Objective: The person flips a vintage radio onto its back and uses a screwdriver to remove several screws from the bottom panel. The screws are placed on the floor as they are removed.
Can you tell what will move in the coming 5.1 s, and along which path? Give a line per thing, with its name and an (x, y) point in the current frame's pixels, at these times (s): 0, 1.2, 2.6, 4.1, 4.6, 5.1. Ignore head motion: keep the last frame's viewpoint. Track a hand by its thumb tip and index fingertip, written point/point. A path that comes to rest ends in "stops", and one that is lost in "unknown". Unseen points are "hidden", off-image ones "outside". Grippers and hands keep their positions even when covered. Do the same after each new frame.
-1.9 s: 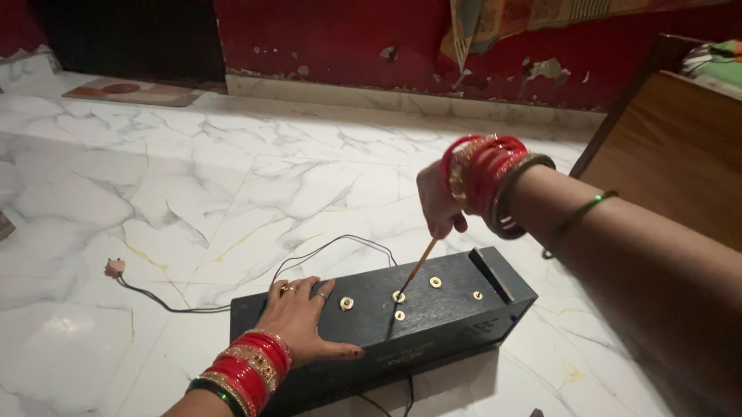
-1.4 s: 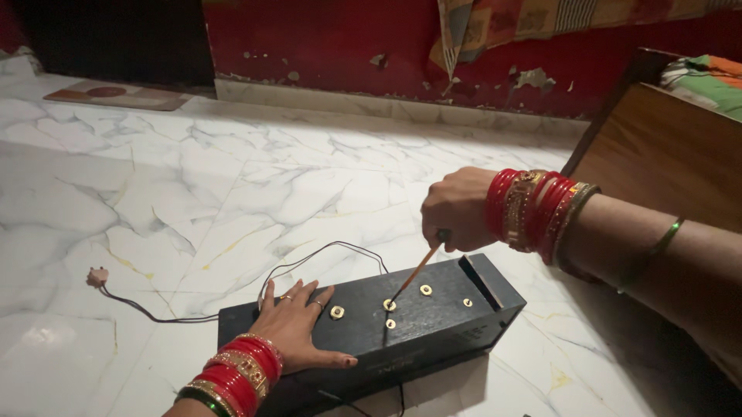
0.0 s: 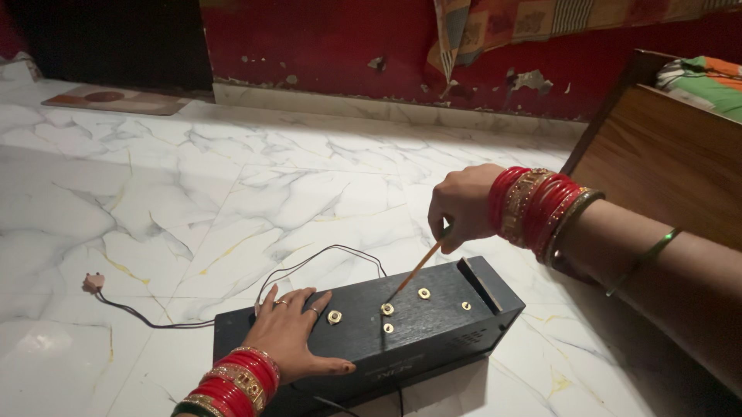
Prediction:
green-handled screwdriver: (434, 250) (434, 254) (418, 250) (438, 258) (433, 262) (423, 251)
small dark screw: (387, 308) (388, 308) (390, 307) hidden hidden (406, 309)
left hand: (351, 372)/(322, 294) (351, 373)/(322, 294) (352, 372)/(325, 294) (421, 284)/(421, 277) (422, 287)/(410, 283) (421, 281)/(403, 277)
right hand: (447, 252)/(448, 241) (446, 251)/(449, 244) (432, 236)/(456, 226) (454, 234)/(485, 226) (441, 232)/(470, 226) (431, 214)/(461, 209)

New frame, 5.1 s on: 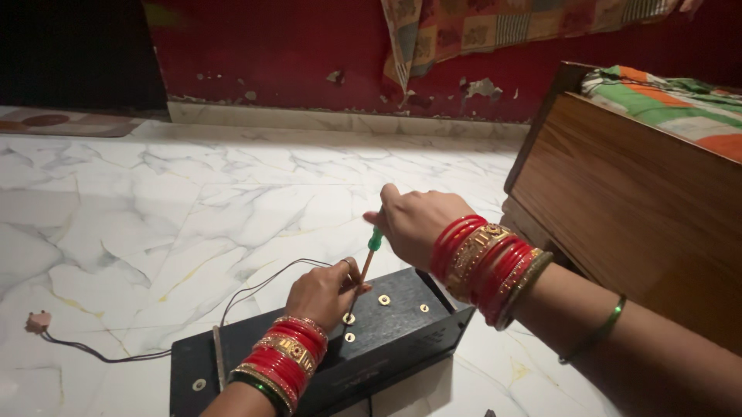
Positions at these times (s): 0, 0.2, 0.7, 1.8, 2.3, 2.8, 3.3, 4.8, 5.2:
green-handled screwdriver: (369, 259) (374, 261) (365, 259) (377, 266) (377, 267) (383, 265) (387, 262) (381, 269) (384, 261)
left hand: (372, 288)/(355, 286) (371, 290)/(358, 285) (375, 287)/(356, 284) (375, 293)/(367, 290) (375, 294)/(369, 289) (377, 291)/(373, 284) (372, 296)/(371, 289) (375, 299)/(358, 295) (359, 299)/(367, 290)
right hand: (369, 225)/(399, 218) (393, 226)/(400, 220) (363, 220)/(396, 220) (373, 248)/(372, 214) (384, 247)/(382, 230) (387, 242)/(397, 225) (390, 236)/(401, 224) (371, 235)/(408, 237) (392, 244)/(390, 225)

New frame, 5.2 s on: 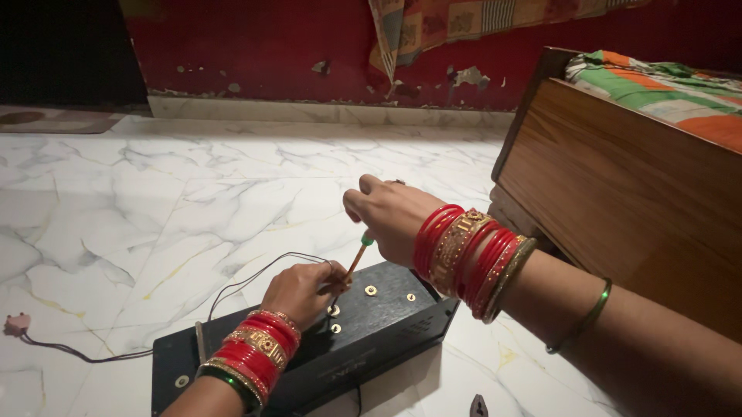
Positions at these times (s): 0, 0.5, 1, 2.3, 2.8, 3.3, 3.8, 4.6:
green-handled screwdriver: (361, 253) (389, 255) (433, 325) outside (406, 414) stops
small dark screw: (334, 308) hidden hidden (305, 318) (292, 319) (283, 322) (335, 313) (431, 360)
brass washer: (334, 310) (334, 310) (334, 310) (334, 310) (334, 310) (321, 317) (333, 322) (478, 365)
left hand: (340, 291)/(348, 283) (332, 321)/(327, 309) (316, 307)/(324, 308) (300, 317)/(295, 316) (287, 314)/(285, 317) (277, 319)/(282, 314) (331, 308)/(332, 301) (356, 351)/(358, 321)
right hand: (367, 235)/(365, 215) (417, 225)/(428, 230) (470, 295)/(474, 307) outside/(445, 403) (389, 343)/(394, 336) (326, 320)/(331, 314) (342, 312)/(336, 309) (476, 356)/(471, 354)

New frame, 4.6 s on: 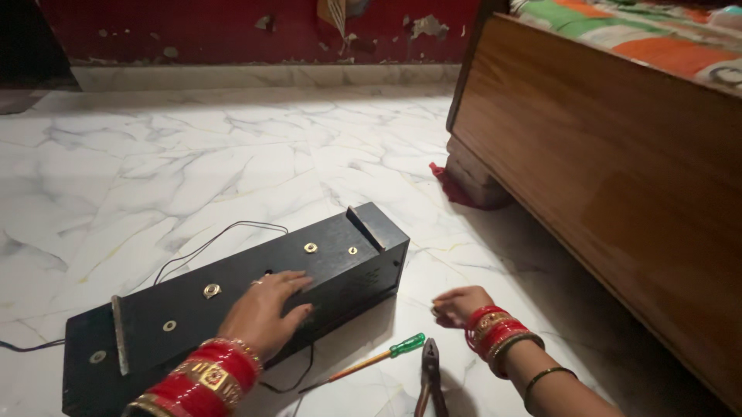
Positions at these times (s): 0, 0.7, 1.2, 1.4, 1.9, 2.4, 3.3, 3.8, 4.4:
green-handled screwdriver: (366, 363) (366, 363) (366, 363) (366, 363) (366, 363) (366, 363) (353, 354) (332, 268) (264, 256)
small dark screw: (388, 311) (448, 331) (435, 336) stops
brass washer: (436, 310) (450, 338) (443, 348) stops
left hand: (307, 309)/(309, 279) (289, 322)/(310, 288) (291, 324)/(304, 290) (284, 309)/(294, 296) (278, 285)/(252, 248) (258, 294)/(240, 256) (235, 316)/(212, 279) (233, 320)/(200, 281) (232, 321)/(203, 278)
right hand: (436, 303)/(432, 302) (453, 337)/(454, 333) (452, 312)/(448, 302) (430, 274)/(424, 270) (324, 257)/(322, 241) (357, 294)/(359, 288) (392, 337)/(372, 341) (377, 255)/(368, 258) (297, 242)/(295, 239)

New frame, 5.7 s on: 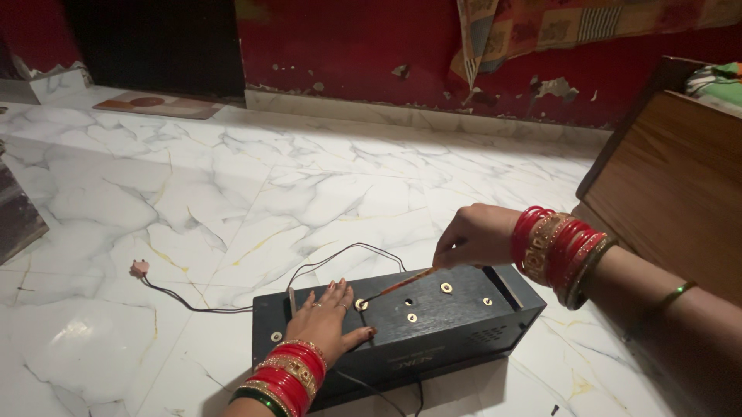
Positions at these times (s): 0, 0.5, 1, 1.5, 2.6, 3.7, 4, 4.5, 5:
green-handled screwdriver: (424, 273) (422, 269) (413, 262) (399, 255) (389, 250) (382, 241) stops
left hand: (372, 334)/(350, 290) (372, 334)/(350, 290) (375, 334)/(350, 289) (376, 331)/(350, 287) (376, 290)/(373, 284) (380, 270)/(376, 268) (383, 271)/(381, 260) stops
right hand: (441, 263)/(439, 264) (434, 260)/(435, 262) (424, 254)/(429, 253) (418, 247)/(413, 248) (386, 241)/(419, 224) (368, 219)/(399, 196) (390, 217)/(404, 205) (381, 221)/(409, 223) (370, 220)/(410, 204)

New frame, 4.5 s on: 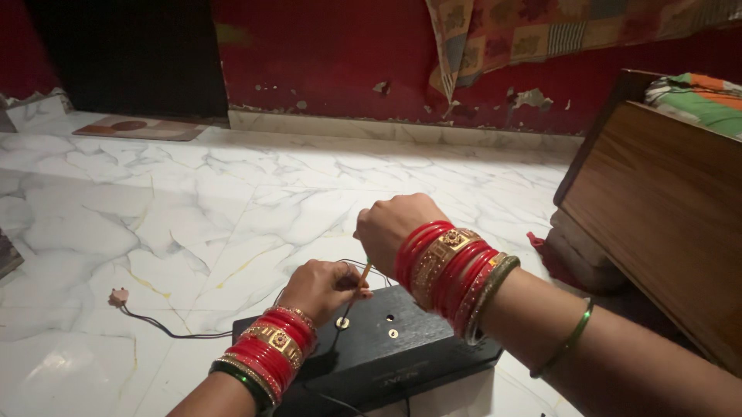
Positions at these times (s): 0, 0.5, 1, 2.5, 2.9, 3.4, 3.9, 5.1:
green-handled screwdriver: (368, 268) (364, 265) (362, 265) (364, 263) (365, 264) (303, 242) (296, 249) (289, 251)
left hand: (369, 293)/(363, 287) (365, 289)/(363, 283) (368, 290)/(367, 284) (357, 288)/(361, 282) (362, 289)/(362, 285) (320, 265)/(312, 262) (316, 271)/(311, 269) (308, 275)/(307, 272)
right hand: (361, 242)/(390, 242) (350, 241)/(390, 223) (360, 246)/(367, 220) (352, 246)/(370, 228) (360, 247)/(377, 233) (364, 298)/(370, 295) (349, 325)/(358, 322) (345, 325)/(355, 311)

